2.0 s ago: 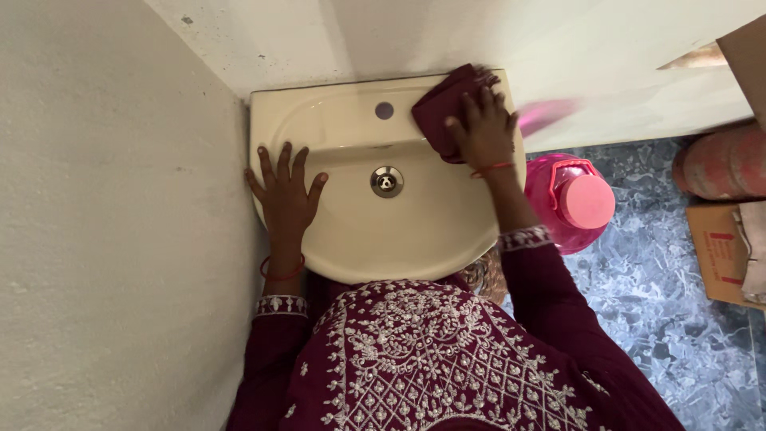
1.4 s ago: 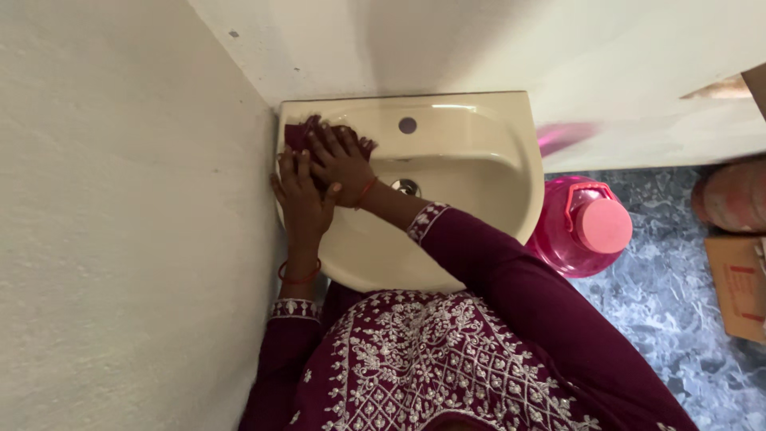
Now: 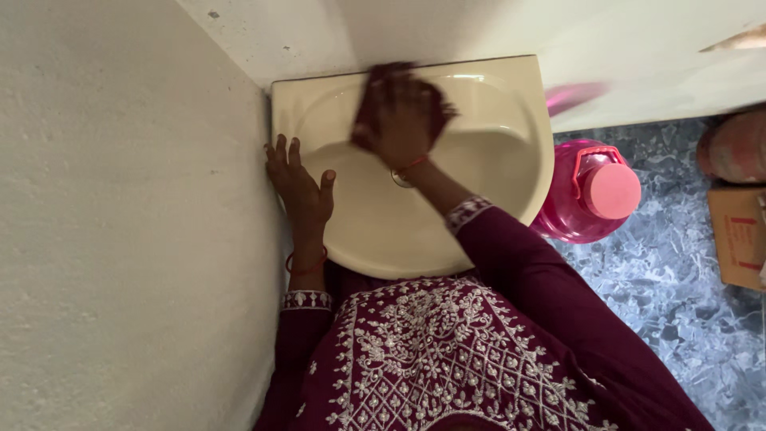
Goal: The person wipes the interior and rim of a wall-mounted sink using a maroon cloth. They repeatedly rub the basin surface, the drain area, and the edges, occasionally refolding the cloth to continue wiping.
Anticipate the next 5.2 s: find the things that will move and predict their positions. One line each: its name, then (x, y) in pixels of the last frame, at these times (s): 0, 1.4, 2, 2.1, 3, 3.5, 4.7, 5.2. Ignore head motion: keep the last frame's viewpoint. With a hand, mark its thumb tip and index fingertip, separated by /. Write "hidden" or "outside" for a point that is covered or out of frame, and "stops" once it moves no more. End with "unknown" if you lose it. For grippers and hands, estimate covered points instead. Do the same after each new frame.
maroon cloth: (400, 105) (496, 176) (347, 199) (349, 187) (414, 237) (372, 181) (353, 253) (417, 259)
left hand: (332, 171)/(294, 139) (344, 168)/(324, 149) stops
right hand: (356, 127)/(379, 81) (477, 206)/(494, 161) (330, 224)/(316, 197) (339, 217)/(325, 189) (405, 264)/(386, 240) (358, 209)/(349, 174) (343, 281)/(321, 236) (428, 276)/(410, 251)

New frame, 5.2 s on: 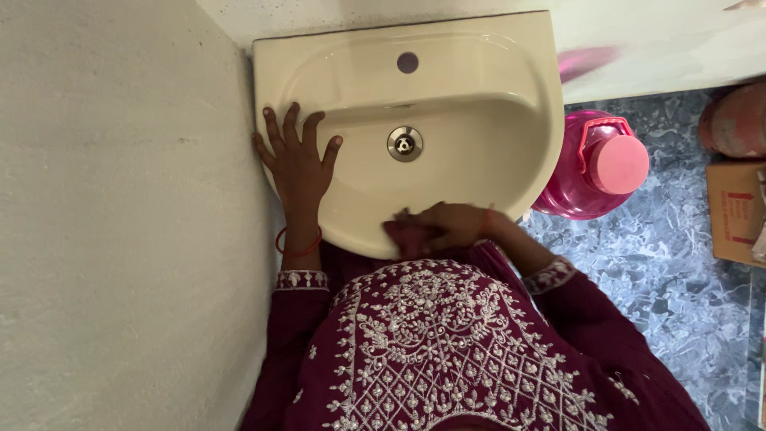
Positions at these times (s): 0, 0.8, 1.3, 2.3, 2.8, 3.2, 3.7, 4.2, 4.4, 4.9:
maroon cloth: (416, 235) (434, 219) (409, 226) (531, 113) (539, 84) (520, 184) (470, 214) (371, 216) (331, 209) (297, 199)
left hand: (340, 136)/(315, 114) (341, 139)/(317, 118) (344, 136)/(321, 116) (466, 252)/(461, 214) (470, 251)/(460, 211) (478, 244)/(473, 201) (442, 271)/(437, 259) (369, 209)/(344, 205) (332, 196)/(304, 196) (296, 186)/(285, 176)
right hand: (427, 253)/(408, 227) (424, 241)/(416, 230) (413, 249)/(399, 220) (533, 115)/(564, 83) (534, 76)/(566, 49) (511, 183)/(554, 163) (474, 223)/(492, 213) (411, 277)/(406, 242) (412, 278)/(409, 243) (401, 247)/(400, 217)

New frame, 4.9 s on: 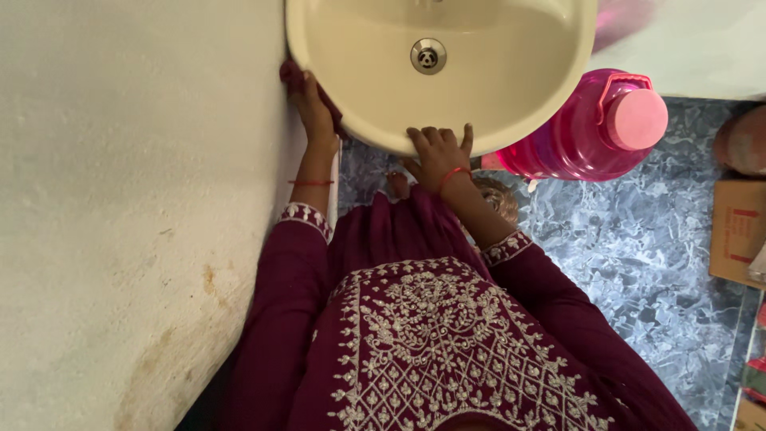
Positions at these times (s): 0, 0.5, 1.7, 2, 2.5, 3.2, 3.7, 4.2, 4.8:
maroon cloth: (306, 93) (393, 160) (461, 148) (445, 151) (545, 122) (538, 124) (529, 144) (443, 162) (475, 105)
left hand: (308, 74)/(299, 67) (370, 147)/(400, 137) (405, 113)/(402, 110) (401, 119)/(398, 116) (446, 159)/(440, 148) (459, 174)/(452, 157) (422, 136)/(413, 121) (407, 118)/(398, 100) (358, 96)/(336, 74)
right hand: (405, 164)/(411, 131) (413, 168)/(409, 142) (426, 164)/(445, 133) (393, 167)/(399, 134) (519, 117)/(521, 110) (517, 122)/(519, 116) (484, 136)/(494, 134) (387, 158)/(385, 152) (427, 149)/(432, 126)

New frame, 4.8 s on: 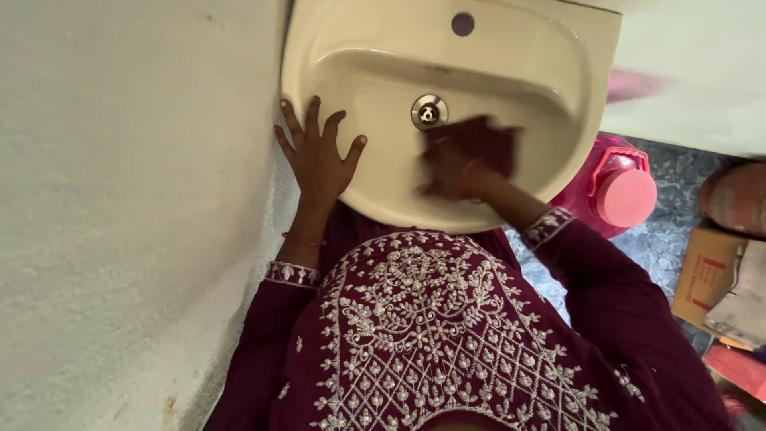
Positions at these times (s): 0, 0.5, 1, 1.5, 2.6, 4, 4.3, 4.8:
maroon cloth: (476, 151) (384, 109) (489, 141) (343, 122) (433, 174) (476, 171) (444, 192) (470, 160)
left hand: (362, 140)/(341, 116) (358, 135)/(336, 111) (354, 135)/(332, 109) (319, 145)/(275, 103) (349, 146)/(331, 119) (347, 148)/(331, 121) (350, 154)/(332, 123) (410, 197)/(405, 165)
right hand: (427, 191)/(431, 166) (353, 149)/(333, 119) (468, 146)/(461, 117) (335, 150)/(310, 111) (430, 200)/(399, 172) (463, 167)/(485, 143) (432, 196)/(421, 171) (459, 162)/(461, 123)

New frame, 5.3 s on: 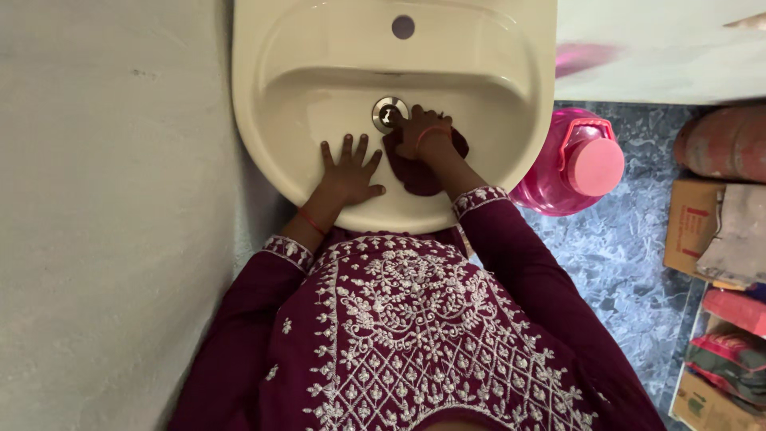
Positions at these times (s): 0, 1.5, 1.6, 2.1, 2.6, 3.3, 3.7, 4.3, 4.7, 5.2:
right hand: (399, 151)/(395, 119) (400, 144)/(395, 125) (405, 149)/(395, 125) (400, 149)/(397, 125) (407, 150)/(395, 127) (403, 150)/(395, 125) (402, 151)/(394, 122) (403, 154)/(399, 123) (417, 154)/(402, 122) (411, 152)/(401, 111)

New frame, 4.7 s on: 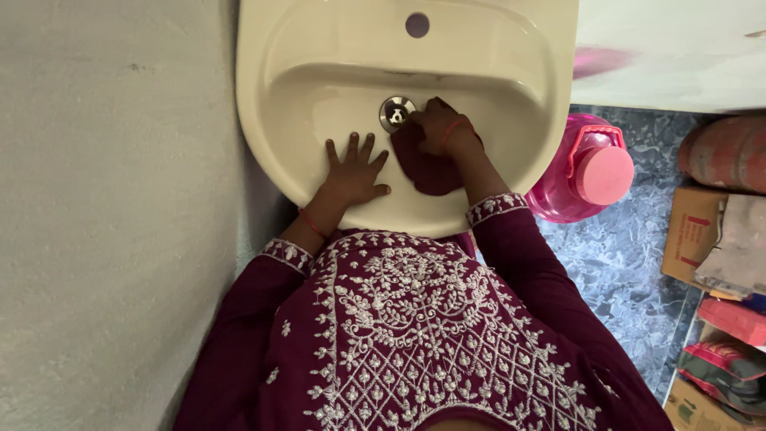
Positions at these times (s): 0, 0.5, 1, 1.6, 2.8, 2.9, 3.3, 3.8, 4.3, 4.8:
maroon cloth: (433, 151) (433, 151) (418, 132) (440, 153) (434, 135) (433, 136) (434, 133) (435, 135) (415, 128) (387, 120)
left hand: (388, 191)/(384, 152) (387, 191)/(384, 153) (387, 192)/(384, 152) (387, 188)/(384, 150) (387, 188)/(385, 151) (388, 188)/(385, 151) (388, 188)/(384, 151) (387, 188)/(384, 151) (396, 160)/(375, 113) (388, 140)/(363, 104)
right hand: (423, 150)/(409, 118) (417, 148)/(408, 106) (414, 110)/(408, 98) (407, 164)/(408, 145) (398, 165)/(395, 126) (405, 155)/(393, 123) (411, 153)/(394, 125) (412, 156)/(392, 126) (389, 163)/(387, 106) (367, 161)/(344, 121)

